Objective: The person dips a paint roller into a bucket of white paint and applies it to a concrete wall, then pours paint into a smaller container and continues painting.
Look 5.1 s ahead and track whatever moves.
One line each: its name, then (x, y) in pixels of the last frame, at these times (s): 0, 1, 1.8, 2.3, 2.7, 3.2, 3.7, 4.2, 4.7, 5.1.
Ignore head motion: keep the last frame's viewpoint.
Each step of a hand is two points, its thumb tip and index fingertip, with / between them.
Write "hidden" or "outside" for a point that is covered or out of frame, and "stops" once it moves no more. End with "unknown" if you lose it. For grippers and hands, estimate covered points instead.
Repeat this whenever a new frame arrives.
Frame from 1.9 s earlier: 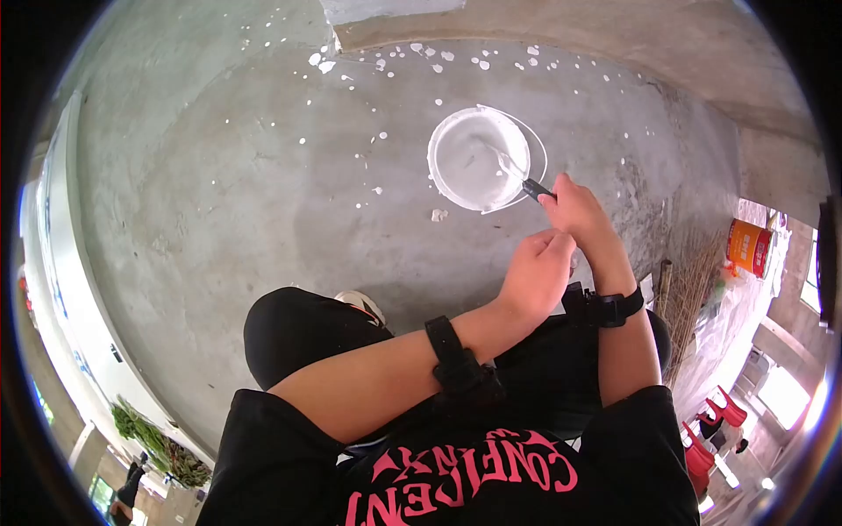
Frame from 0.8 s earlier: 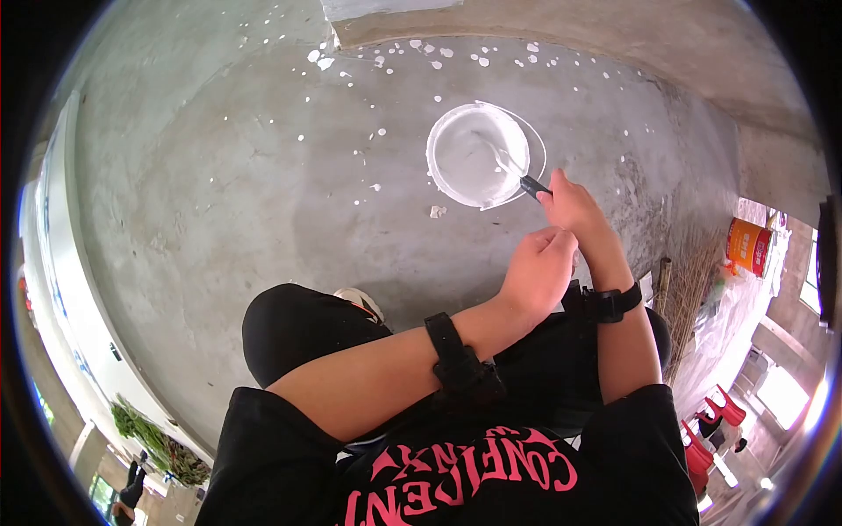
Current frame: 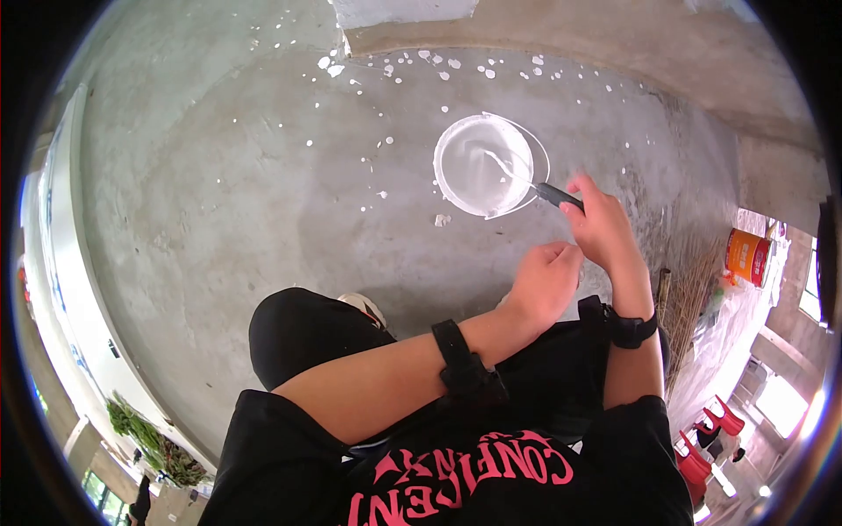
small paint roller with black handle: (530, 184) (549, 188) (562, 185) (562, 181) (553, 185) (547, 191) (542, 194) (541, 195) (535, 192) (545, 195)
left hand: (573, 255)/(575, 275) (601, 250)/(601, 278) (600, 254)/(602, 275) (599, 251)/(599, 275) (593, 247)/(593, 271) (593, 242)/(587, 272) (597, 241)/(587, 264) (598, 243)/(590, 264) (600, 248)/(587, 276) (602, 263)/(593, 294)
right hand: (567, 208)/(575, 196) (585, 232)/(597, 245) (595, 232)/(604, 233) (598, 229)/(607, 235) (589, 231)/(602, 236) (587, 240)/(597, 240) (581, 240)/(589, 236) (583, 240)/(590, 236) (575, 240)/(582, 231) (581, 236)/(588, 241)

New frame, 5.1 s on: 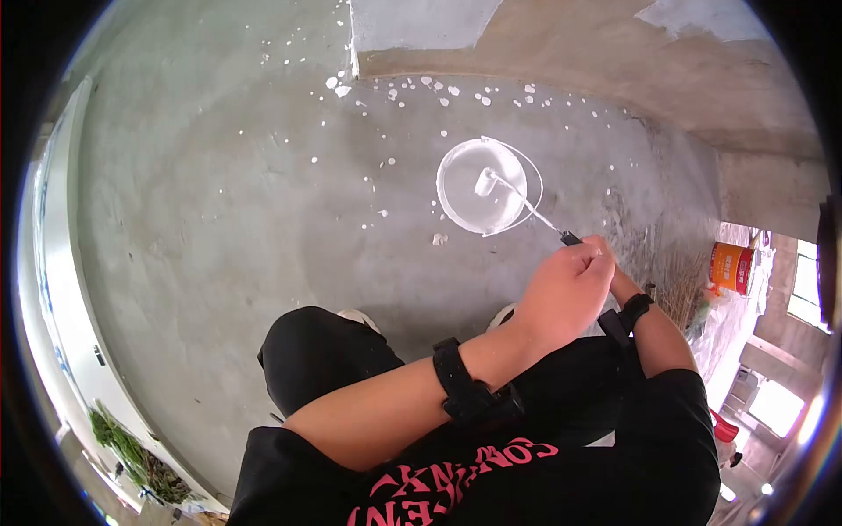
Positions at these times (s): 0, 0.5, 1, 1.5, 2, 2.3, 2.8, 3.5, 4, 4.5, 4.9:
small paint roller with black handle: (537, 214) (537, 210) (539, 206) (528, 214) (532, 216) (532, 212) (545, 200) (473, 55) (423, 64) (413, 64) (414, 59)
left hand: (598, 262)/(591, 290) (599, 262)/(592, 289) (594, 261)/(583, 287) (598, 256)/(587, 284) (598, 258)/(584, 285) (596, 255)/(584, 281) (593, 249)/(588, 275) (642, 270)/(620, 295) (634, 208)/(606, 234) (634, 273)/(603, 286) (640, 272)/(608, 286)
right hand: (571, 251)/(577, 257) (573, 251)/(578, 252) (573, 250)/(578, 252) (572, 249)/(576, 249) (572, 249)/(577, 249) (573, 250)/(578, 252) (578, 252)/(585, 256) (530, 109)/(555, 115) (479, 86)/(491, 83) (469, 83)/(477, 80) (470, 78)/(479, 77)

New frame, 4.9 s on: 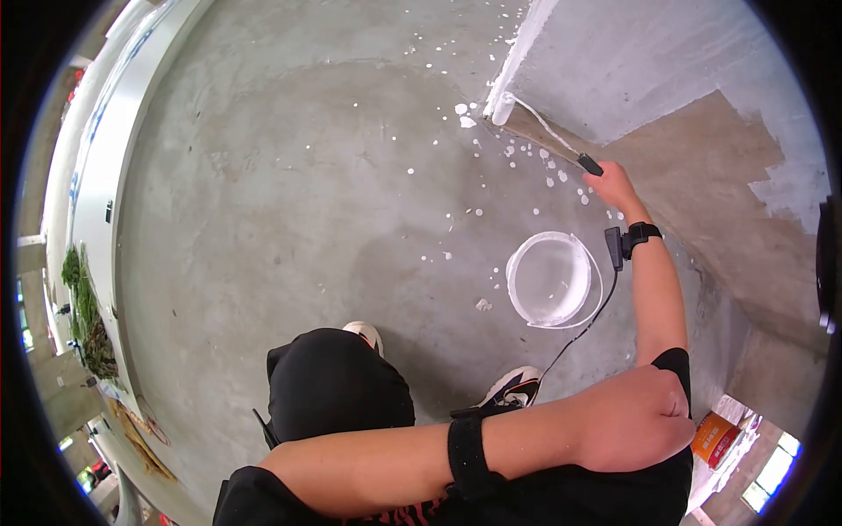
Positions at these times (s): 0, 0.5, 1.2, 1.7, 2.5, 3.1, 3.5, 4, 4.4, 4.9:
small paint roller with black handle: (549, 131) (581, 151) (630, 191) (661, 219) (677, 242) (611, 176) (638, 201) (618, 192) (613, 197) (609, 203)
left hand: (671, 430)/(642, 431) (669, 430)/(642, 434) (631, 423)/(608, 425) (632, 413)/(612, 410) (619, 416)/(596, 422) (616, 429)/(595, 436) (617, 421)/(591, 417) (622, 418)/(601, 423) (617, 427)/(596, 426) (613, 426)/(591, 423)
right hand: (589, 176)/(596, 178) (612, 198)/(621, 202) (647, 240)/(651, 241) (669, 265)/(672, 266) (677, 288)/(681, 296) (633, 223)/(638, 223) (651, 248)/(656, 253) (639, 237)/(643, 237) (620, 246)/(627, 251) (628, 248)/(630, 250)

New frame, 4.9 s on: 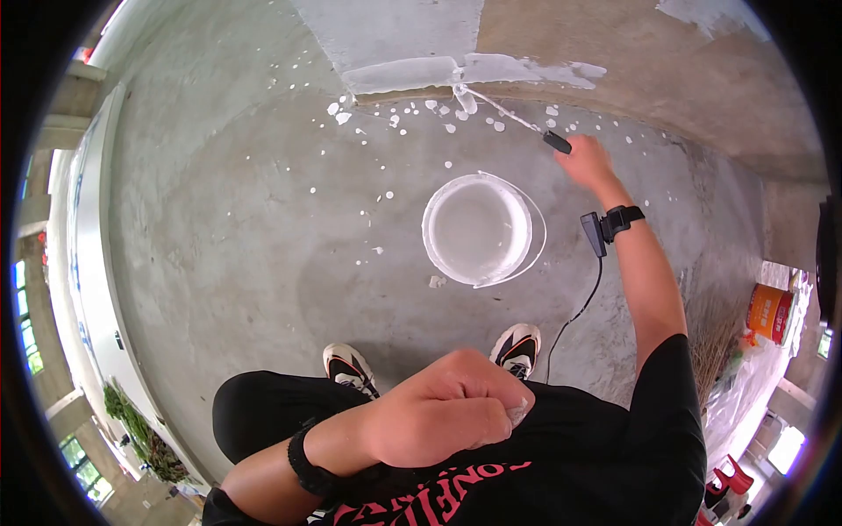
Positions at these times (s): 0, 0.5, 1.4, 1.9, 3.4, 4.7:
small paint roller with black handle: (513, 116) (534, 105) (517, 105) (522, 84) (497, 95) (440, 92)
left hand: (499, 428)/(460, 426) (501, 416)/(456, 425) (498, 428)/(455, 423) (497, 442)/(457, 435) (511, 399)/(467, 418) (437, 339)/(433, 339)
right hand: (560, 153)/(566, 154) (580, 142)/(583, 138) (566, 141)/(569, 138) (574, 122)/(579, 119) (542, 126)/(560, 124) (473, 105)/(495, 108)

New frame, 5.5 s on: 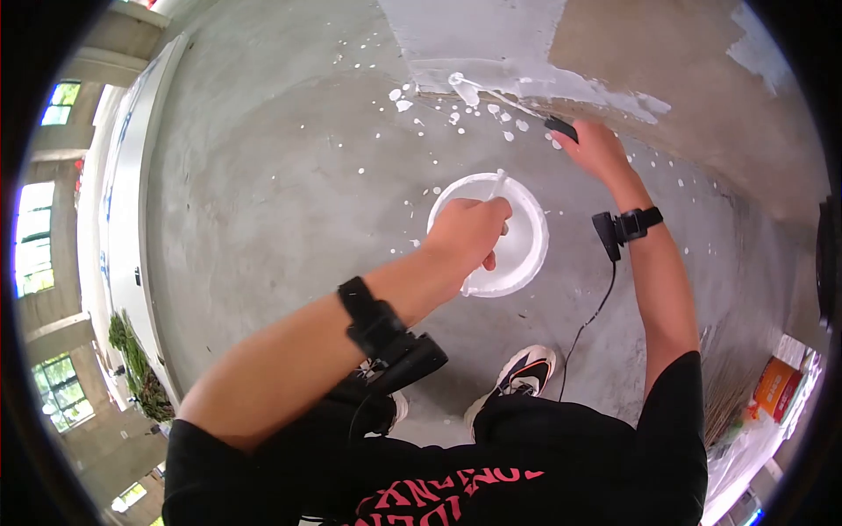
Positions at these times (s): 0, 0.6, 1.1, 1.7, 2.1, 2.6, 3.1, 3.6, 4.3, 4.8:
small paint roller with black handle: (518, 107) (511, 112) (487, 112) (495, 113) (498, 115) (557, 135) (573, 140) (581, 152) (619, 182) (590, 157)
white paint bucket: (489, 235) (418, 237) (435, 242) (435, 241) (436, 240) (438, 243) stops
left hand: (504, 213)/(501, 236) (432, 230)/(428, 246) (409, 201)/(424, 213) (436, 225)/(441, 225) (438, 227)/(444, 226) (432, 229)/(439, 225) (435, 228)/(439, 222) (432, 230)/(437, 223) (443, 229)/(450, 221) (444, 235)/(449, 227)
right hand: (553, 131)/(574, 135) (545, 146)/(565, 157) (516, 138)/(539, 149) (525, 142)/(547, 150) (527, 144)/(547, 151) (580, 173)/(596, 189) (594, 179)/(608, 195) (594, 189)/(607, 207) (620, 222)/(610, 236) (599, 182)/(589, 190)

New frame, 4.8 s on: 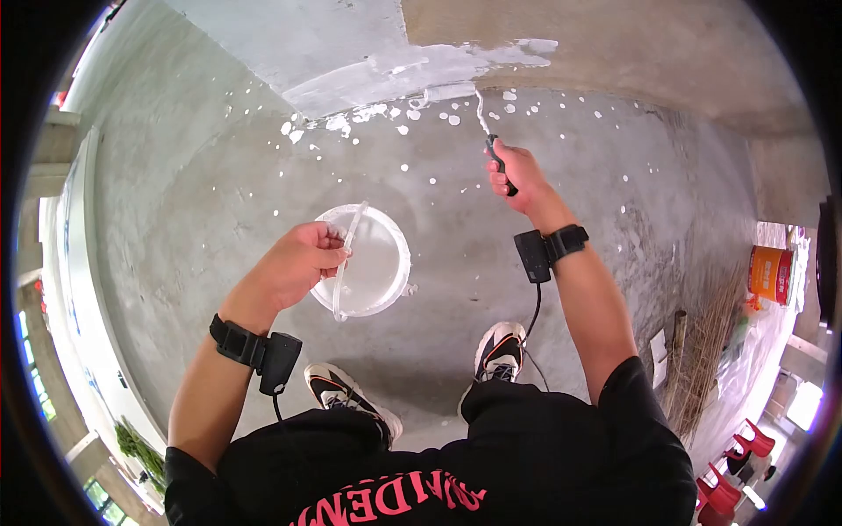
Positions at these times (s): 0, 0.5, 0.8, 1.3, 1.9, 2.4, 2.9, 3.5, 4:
small paint roller with black handle: (482, 121) (482, 117) (473, 119) (485, 105) (479, 87) (481, 18) outside outside hidden
white paint bucket: (358, 260) (360, 259) (358, 259) (355, 260) (348, 264) (343, 275) (343, 280) (350, 282) (348, 288)
left hand: (346, 252)/(351, 243) (353, 253)/(357, 241) (350, 252)/(355, 241) (353, 252)/(356, 244) (355, 250)/(357, 241) (362, 253)/(366, 248) (343, 245)/(348, 258) (342, 249)/(345, 261) (347, 245)/(349, 253)
right hand: (498, 142)/(491, 154) (494, 139)/(487, 153) (482, 142)/(478, 157) (506, 129)/(498, 146) (511, 109)/(499, 127) (552, 48)/(535, 78) outside/(535, 13) outside/(543, 7) unknown

